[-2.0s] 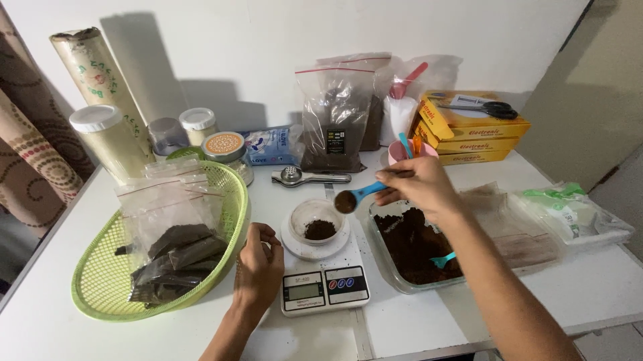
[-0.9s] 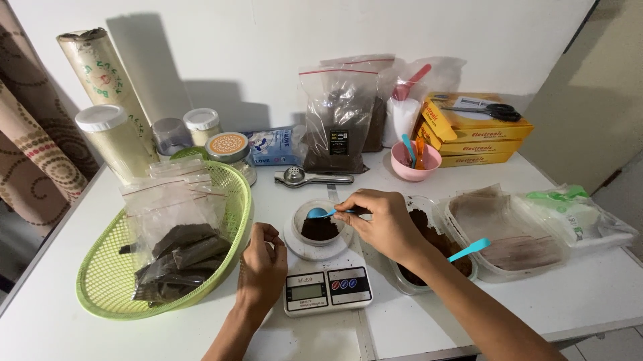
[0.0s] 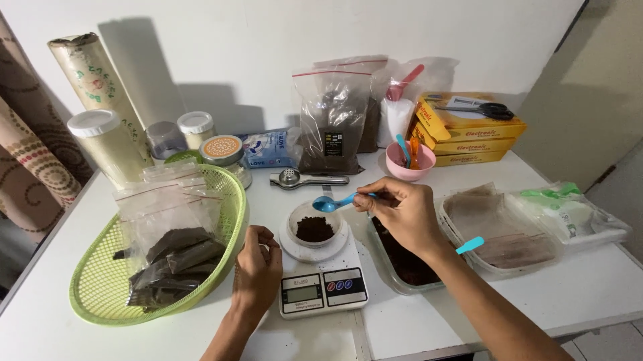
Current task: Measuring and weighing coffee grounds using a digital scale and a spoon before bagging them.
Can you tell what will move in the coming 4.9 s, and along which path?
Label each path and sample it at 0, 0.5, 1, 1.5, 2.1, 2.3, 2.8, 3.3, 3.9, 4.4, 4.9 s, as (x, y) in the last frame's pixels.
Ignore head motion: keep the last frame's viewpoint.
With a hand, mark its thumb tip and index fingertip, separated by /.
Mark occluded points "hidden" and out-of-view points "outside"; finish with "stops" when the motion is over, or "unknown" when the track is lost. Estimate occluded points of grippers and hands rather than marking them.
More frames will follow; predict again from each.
blue measuring spoon: (340, 203) (415, 205) (394, 206) stops
small turquoise measuring spoon: (467, 247) (467, 247) (467, 247) (455, 256) (445, 221) (448, 220) (440, 222) (436, 198) (328, 216) (429, 209) (453, 249)
right hand: (356, 201)/(359, 195) (420, 191)/(422, 188) (426, 198)/(419, 186) (453, 243)/(474, 248) (438, 208)/(454, 227) (442, 205)/(446, 222) (439, 205)/(444, 225) (441, 180)/(438, 194) (333, 226)/(327, 214) (424, 195)/(438, 211) (446, 238)/(477, 247)

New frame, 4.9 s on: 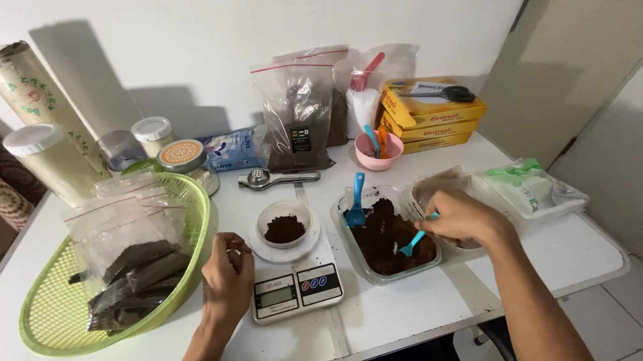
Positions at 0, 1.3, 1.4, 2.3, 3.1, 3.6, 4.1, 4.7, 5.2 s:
small turquoise measuring spoon: (417, 237) (426, 245) stops
small clear zip bag: hidden (450, 198) (449, 195) (458, 178) (305, 263) (305, 274) (301, 278) (291, 266) (294, 276)
left hand: (244, 255)/(243, 248) (244, 256)/(242, 248) (243, 257)/(242, 249) (239, 260)/(250, 257) (302, 269)/(293, 245) (297, 265)/(276, 255) (314, 273)/(282, 253) (314, 268)/(291, 250) (303, 287)/(298, 242)
right hand: (415, 225)/(444, 231) (459, 203)/(486, 207) (457, 199)/(479, 207) (459, 166)/(464, 156) (308, 273)/(307, 253) (307, 265)/(311, 241) (310, 260)/(311, 250) (310, 263)/(310, 242) (319, 281)/(318, 272)

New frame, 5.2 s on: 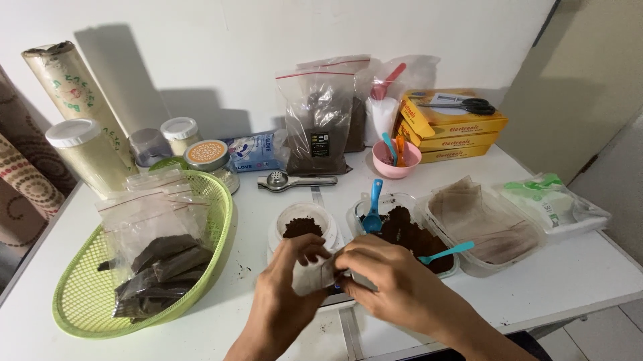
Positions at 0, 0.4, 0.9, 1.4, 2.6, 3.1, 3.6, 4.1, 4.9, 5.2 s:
small turquoise measuring spoon: (446, 253) (446, 253) (446, 253) (446, 253) (433, 254) (417, 236) (367, 207) (314, 226) (332, 217) (326, 216)
small clear zip bag: (315, 275) (320, 293) (323, 308) (338, 323) (293, 265) (285, 258) (268, 248) (253, 248) (268, 258) (276, 254)
left hand: (322, 287)/(320, 242) (342, 317)/(354, 266) (342, 340)/(353, 282) (356, 342)/(360, 292) (316, 296)/(307, 223) (306, 263)/(288, 229) (286, 249)/(267, 225) (273, 244)/(265, 235) (287, 255)/(276, 240) (295, 261)/(269, 228)
right hand: (340, 280)/(340, 272) (339, 314)/(337, 313) (345, 305)/(334, 312) (340, 343)/(323, 312) (437, 247)/(469, 242) (410, 225)/(437, 234) (377, 214)/(375, 199) (323, 223)/(320, 223) (343, 212)/(338, 216) (342, 209)/(336, 216)

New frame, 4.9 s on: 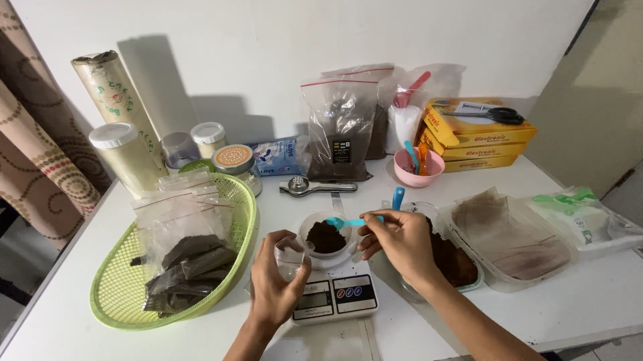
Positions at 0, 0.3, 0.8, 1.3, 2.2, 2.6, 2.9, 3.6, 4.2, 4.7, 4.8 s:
small turquoise measuring spoon: (354, 223) (348, 221) (330, 239) (346, 234) (318, 260) (354, 223) (345, 239) (332, 243) (345, 236) (343, 245) (345, 244)
left hand: (309, 259)/(298, 243) (315, 265)/(291, 231) (316, 267)/(291, 230) (313, 265)/(293, 232) (318, 270)/(296, 235) (314, 267)/(291, 233) (313, 270)/(293, 234) (320, 270)/(294, 235) (311, 262)/(283, 231) (311, 264)/(289, 232) (311, 264)/(291, 232)
right hand: (364, 219)/(359, 222) (364, 215)/(358, 222) (347, 246)/(338, 237) (354, 231)/(347, 234) (328, 268)/(317, 259) (363, 227)/(359, 219) (350, 240)/(344, 237) (348, 252)/(337, 241) (351, 247)/(345, 231) (351, 242)/(344, 240) (354, 240)/(347, 239)

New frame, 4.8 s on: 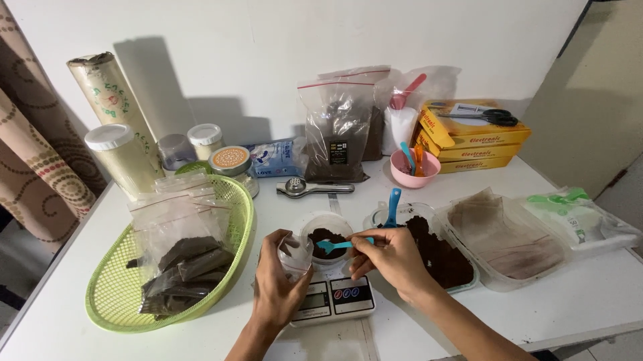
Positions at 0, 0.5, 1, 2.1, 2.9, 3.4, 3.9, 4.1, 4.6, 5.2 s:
small turquoise measuring spoon: (343, 245) (351, 230) (322, 262) (349, 243) (324, 259) (346, 239) (352, 235) (336, 242) (336, 237) (335, 248)
left hand: (309, 265)/(288, 233) (313, 271)/(291, 233) (315, 271)/(293, 236) (314, 272)/(293, 236) (318, 271)/(294, 237) (308, 253)/(290, 231) stops
right hand: (351, 241)/(344, 240) (365, 225)/(357, 227) (325, 268)/(316, 262) (353, 236)/(347, 242) (328, 264)/(320, 256) (351, 243)/(348, 233) (358, 239)/(356, 230) (339, 257)/(336, 241) (355, 254)/(339, 241) (354, 258)/(339, 247)

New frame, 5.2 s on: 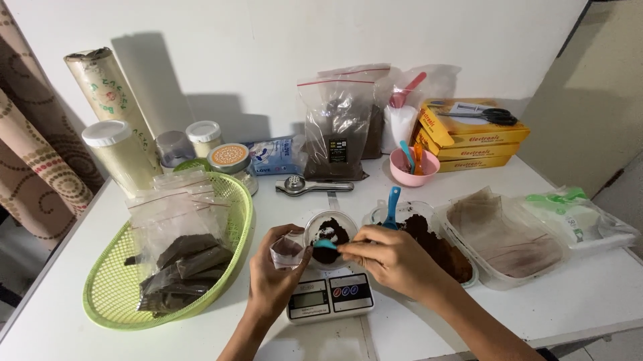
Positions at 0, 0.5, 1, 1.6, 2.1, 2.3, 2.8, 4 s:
small turquoise measuring spoon: (335, 247) (336, 231) (357, 239) (355, 238) (353, 235) (356, 227) (324, 257) (340, 234)
small clear zip bag: (286, 251) (287, 250) (283, 248) (286, 248) (294, 252) (298, 254) (306, 256) (293, 250)
left hand: (311, 250)/(300, 231) (311, 250)/(303, 231) (307, 247)/(294, 229) (307, 249)/(293, 227) (312, 255)/(300, 231) (314, 259)/(299, 228) (323, 266)/(307, 233) (316, 251)/(307, 228)
right hand: (354, 257)/(338, 246) (355, 249)/(339, 232) (357, 238)/(356, 239) (358, 235)/(353, 241) (358, 231)/(353, 231) (365, 223)/(357, 226) (331, 266)/(321, 256) (350, 249)/(340, 233)

